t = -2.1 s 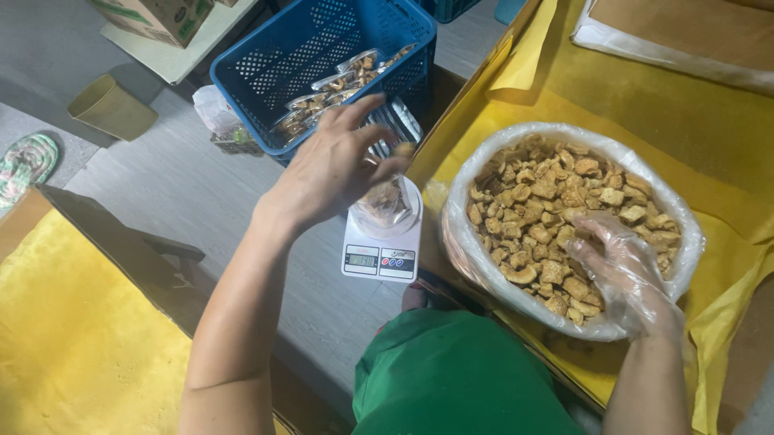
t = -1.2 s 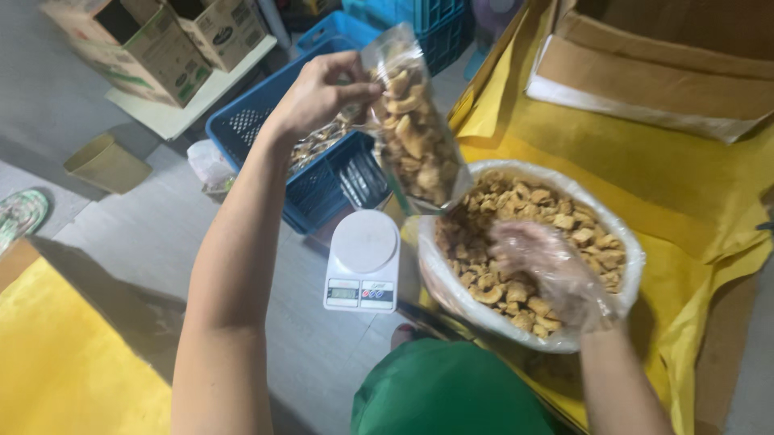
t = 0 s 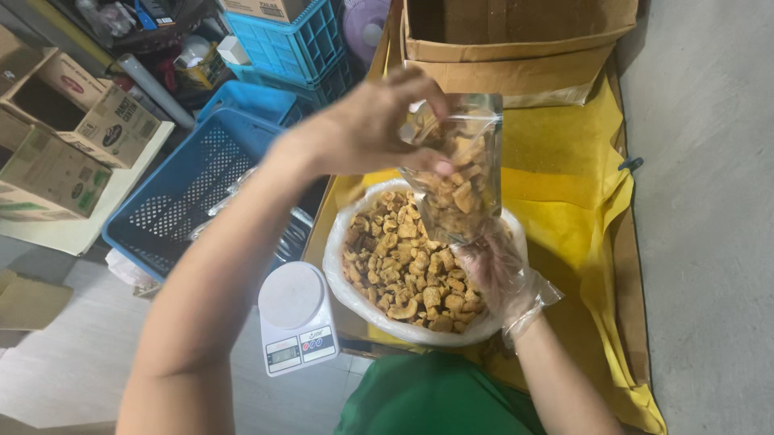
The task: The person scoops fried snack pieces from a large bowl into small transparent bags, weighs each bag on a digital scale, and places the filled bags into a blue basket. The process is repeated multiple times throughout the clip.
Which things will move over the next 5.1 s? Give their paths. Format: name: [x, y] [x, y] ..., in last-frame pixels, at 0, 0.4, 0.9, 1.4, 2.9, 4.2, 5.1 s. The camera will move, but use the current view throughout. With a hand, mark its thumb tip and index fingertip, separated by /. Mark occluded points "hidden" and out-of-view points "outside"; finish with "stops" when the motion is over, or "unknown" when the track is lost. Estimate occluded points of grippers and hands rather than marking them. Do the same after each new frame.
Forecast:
filled clear snack pouch: [457, 169] [426, 246] [419, 350] [417, 355] [431, 369] [241, 167] [257, 167]
left hand: [443, 156]/[432, 130] [411, 187]/[402, 188] [402, 282]/[399, 278] [404, 298]/[414, 289] [392, 302]/[391, 306] [233, 166]/[237, 150] [264, 230]/[274, 242]
right hand: [487, 227]/[469, 202] [493, 231]/[488, 208] [415, 266]/[429, 256] [425, 285]/[433, 263] [425, 286]/[416, 284] [261, 169]/[268, 163] [285, 196]/[292, 190]

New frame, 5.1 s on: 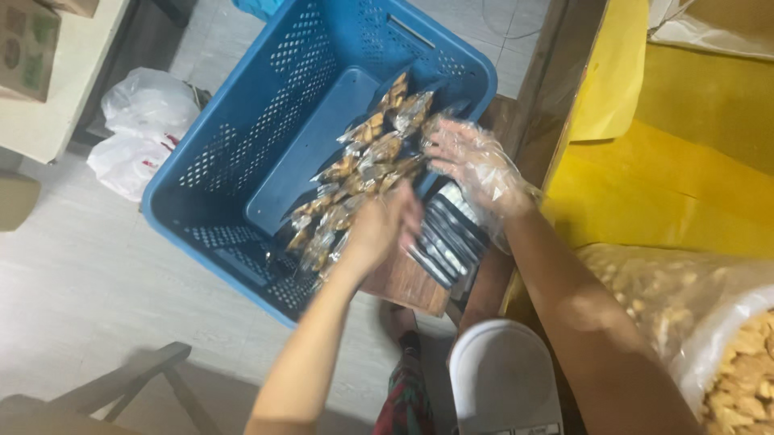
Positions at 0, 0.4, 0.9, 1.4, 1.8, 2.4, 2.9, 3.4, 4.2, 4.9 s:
clear silver-backed zip pouch: hidden hidden [467, 275] [754, 285] [721, 259] outside outside outside outside outside
left hand: [399, 193]/[408, 209] [423, 258]/[418, 250] [470, 279]/[467, 271] outside outside outside outside/[715, 227] [730, 271]/[728, 262] outside outside
right hand: [450, 143]/[441, 123] [457, 233]/[445, 215] [529, 280]/[514, 256] outside outside/[756, 300] outside outside outside outside outside

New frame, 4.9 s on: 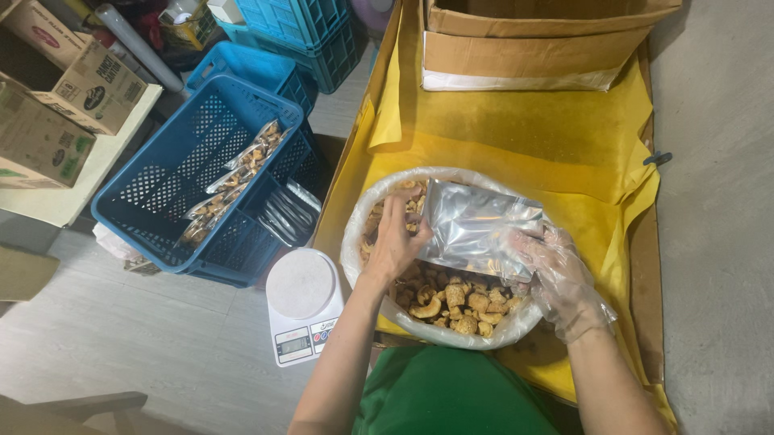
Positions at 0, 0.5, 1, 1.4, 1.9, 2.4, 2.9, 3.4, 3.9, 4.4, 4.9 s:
clear silver-backed zip pouch: [481, 231] [486, 222] [489, 218] [499, 216] [500, 219] [493, 220] [501, 220] [454, 175] [362, 175] [367, 166] [370, 170]
left hand: [424, 225]/[413, 188] [391, 211]/[412, 198] [396, 213]/[414, 206] [409, 216]/[411, 205] [410, 215]/[412, 211] [413, 219]/[415, 205] [407, 207]/[413, 214] [420, 173]/[445, 162] [321, 186]/[353, 139] [329, 182]/[365, 138] [333, 183]/[367, 140]
right hand: [523, 237]/[524, 223] [555, 235]/[542, 229] [556, 240]/[544, 226] [561, 233]/[553, 225] [565, 238]/[561, 224] [590, 227]/[554, 214] [587, 219]/[561, 206] [462, 169]/[456, 157] [402, 241]/[421, 198] [411, 236]/[435, 197] [431, 263]/[431, 240]

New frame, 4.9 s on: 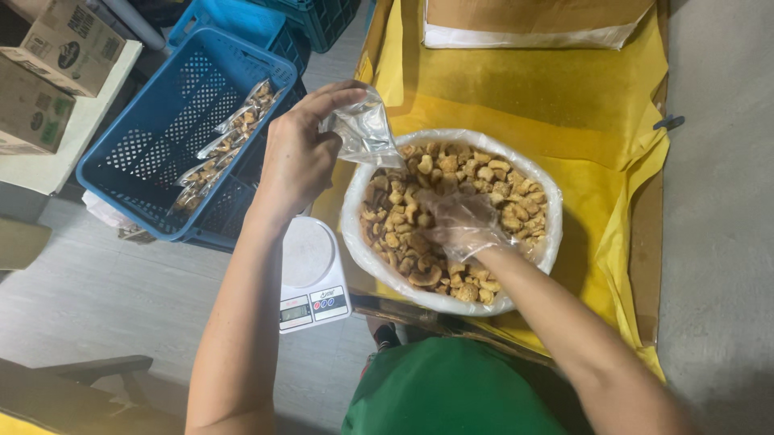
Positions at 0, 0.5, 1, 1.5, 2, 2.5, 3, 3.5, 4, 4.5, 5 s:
clear silver-backed zip pouch: [364, 128] [385, 145] [454, 195] [452, 187] [461, 183] [461, 176] [410, 137] [409, 124] [408, 125] [413, 127] [415, 144]
handful of fried snack pieces: hidden [439, 223] [532, 104] [512, 122] [500, 119] hidden hidden hidden hidden hidden hidden
left hand: [325, 144]/[360, 94] [349, 154]/[382, 98] [467, 174]/[471, 139] [483, 156]/[479, 120] [475, 163]/[478, 117] [450, 159]/[456, 116] [383, 133]/[391, 76] [380, 121]/[390, 66] [378, 120]/[390, 64] [384, 127]/[394, 71] [388, 142]/[398, 92]
right hand: [430, 228]/[429, 205] [437, 237]/[422, 213] [561, 78]/[538, 51] [515, 71]/[511, 56] [523, 42]/[520, 36] [584, 73]/[569, 49] [436, 230]/[430, 199] [471, 202]/[462, 201] [455, 207]/[454, 185] [486, 240]/[472, 232] [480, 268]/[477, 255]

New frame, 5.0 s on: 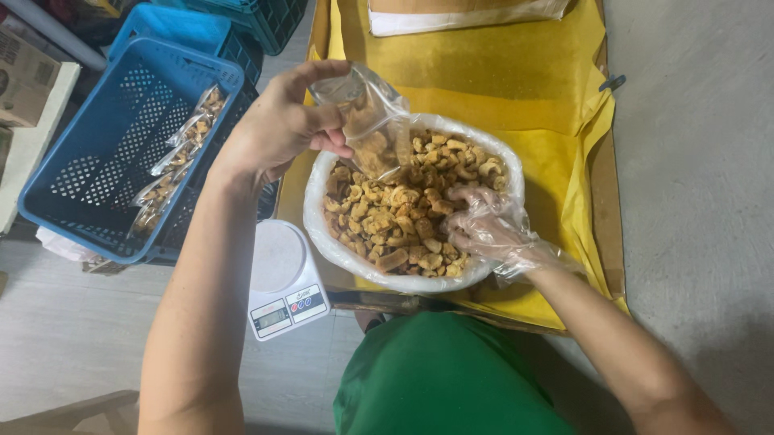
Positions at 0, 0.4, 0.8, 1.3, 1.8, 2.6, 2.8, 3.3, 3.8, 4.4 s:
clear silver-backed zip pouch: [369, 121] [352, 124] [351, 126] [354, 127] [352, 129] [355, 128] [355, 131] [358, 127] [355, 75] [375, 80]
left hand: [339, 120]/[345, 68] [318, 123]/[322, 73] [318, 128]/[322, 76] [319, 127]/[322, 77] [318, 128]/[321, 79] [321, 127]/[324, 77] [320, 127]/[323, 79] [323, 127]/[325, 79] [319, 77]/[322, 6] [351, 69]/[354, 12]
right hand: [457, 243]/[453, 231] [458, 258]/[444, 236] [476, 181]/[466, 178] [477, 178]/[462, 173] [463, 198]/[461, 175] [453, 225]/[443, 211] [448, 245]/[441, 226] [524, 255]/[514, 233] [429, 159]/[428, 143] [458, 143]/[430, 151]

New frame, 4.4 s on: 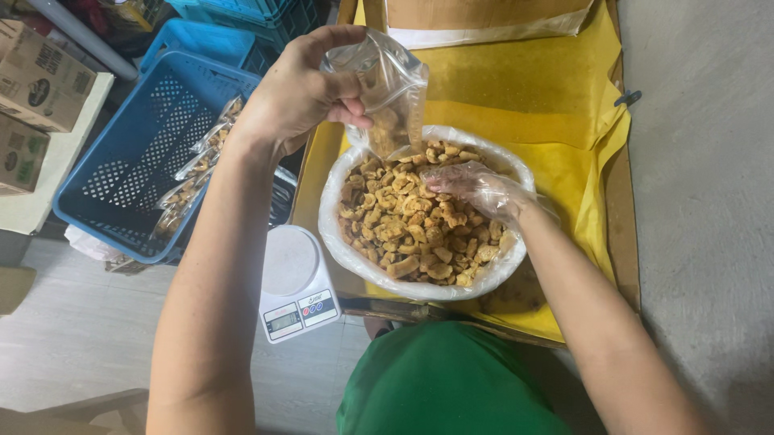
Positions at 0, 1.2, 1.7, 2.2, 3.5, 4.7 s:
clear silver-backed zip pouch: [385, 97] [385, 104] [383, 112] [373, 116] [435, 171] [391, 142]
left hand: [362, 86]/[367, 34] [355, 102]/[361, 46] [355, 111]/[361, 60] [347, 116]/[351, 66] [435, 135]/[439, 103] [361, 142]/[378, 90]
right hand: [465, 158]/[438, 166] [553, 246]/[541, 241] [385, 239]/[391, 183] [422, 230]/[407, 207] [440, 66]/[431, 40] [433, 227]/[438, 216]

